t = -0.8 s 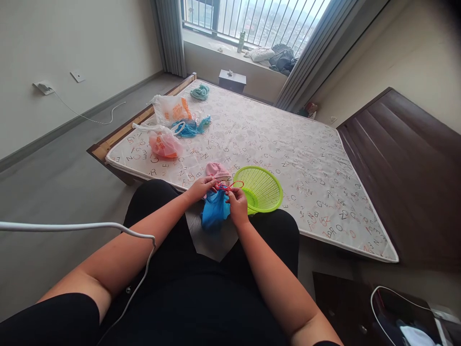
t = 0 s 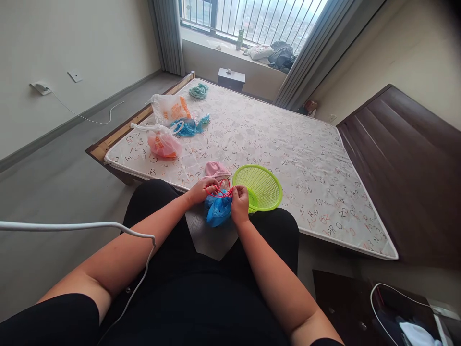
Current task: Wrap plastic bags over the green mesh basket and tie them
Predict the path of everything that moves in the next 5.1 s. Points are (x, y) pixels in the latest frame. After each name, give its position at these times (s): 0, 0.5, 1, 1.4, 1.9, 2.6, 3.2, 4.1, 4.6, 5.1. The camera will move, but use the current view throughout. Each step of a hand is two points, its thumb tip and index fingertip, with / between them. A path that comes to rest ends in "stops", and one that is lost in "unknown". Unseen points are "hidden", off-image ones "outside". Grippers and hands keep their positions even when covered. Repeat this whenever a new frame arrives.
blue plastic bag with red drawstring: (218, 210) (218, 211) (212, 210) (212, 210) (213, 211) (216, 209) (209, 206) (216, 206) (215, 204) (210, 207)
left hand: (217, 189)/(218, 189) (216, 177)/(214, 184) (199, 164)/(199, 158) (197, 163)/(198, 176) (222, 194)/(221, 193) (210, 190)/(207, 190) (212, 178)/(209, 179) (213, 188)/(217, 187) (204, 187)/(209, 188) (211, 189)/(213, 189)
right hand: (236, 188)/(236, 189) (231, 189)/(232, 191) (216, 197)/(216, 197) (217, 196)/(216, 198) (221, 193)/(222, 194) (235, 187)/(238, 189) (215, 199)/(216, 198) (240, 185)/(241, 188) (246, 187)/(246, 188) (217, 198)/(219, 190)

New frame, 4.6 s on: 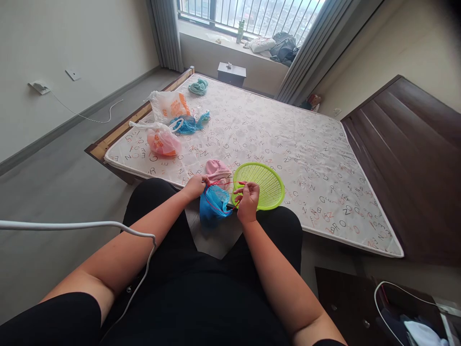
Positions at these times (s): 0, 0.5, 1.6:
left hand: (203, 186)/(209, 187) (211, 188)/(212, 188) (214, 172)/(214, 181)
right hand: (246, 185)/(246, 187) (217, 198)/(219, 189) (221, 196)/(221, 194)

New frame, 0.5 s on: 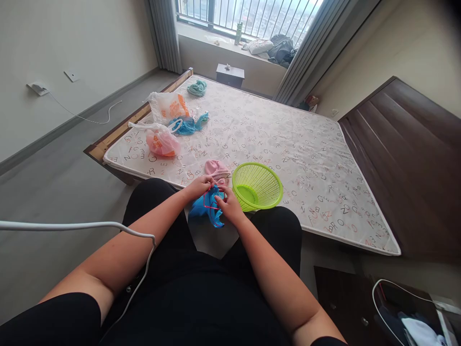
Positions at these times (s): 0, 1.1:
left hand: (209, 188)/(211, 188) (213, 172)/(213, 181)

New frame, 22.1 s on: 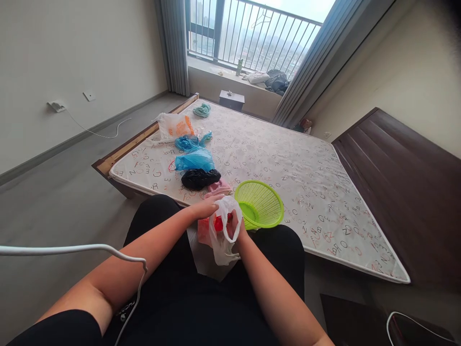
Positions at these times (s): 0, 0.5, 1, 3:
white and orange plastic bag with red contents: hidden (218, 238) (218, 243) (172, 165)

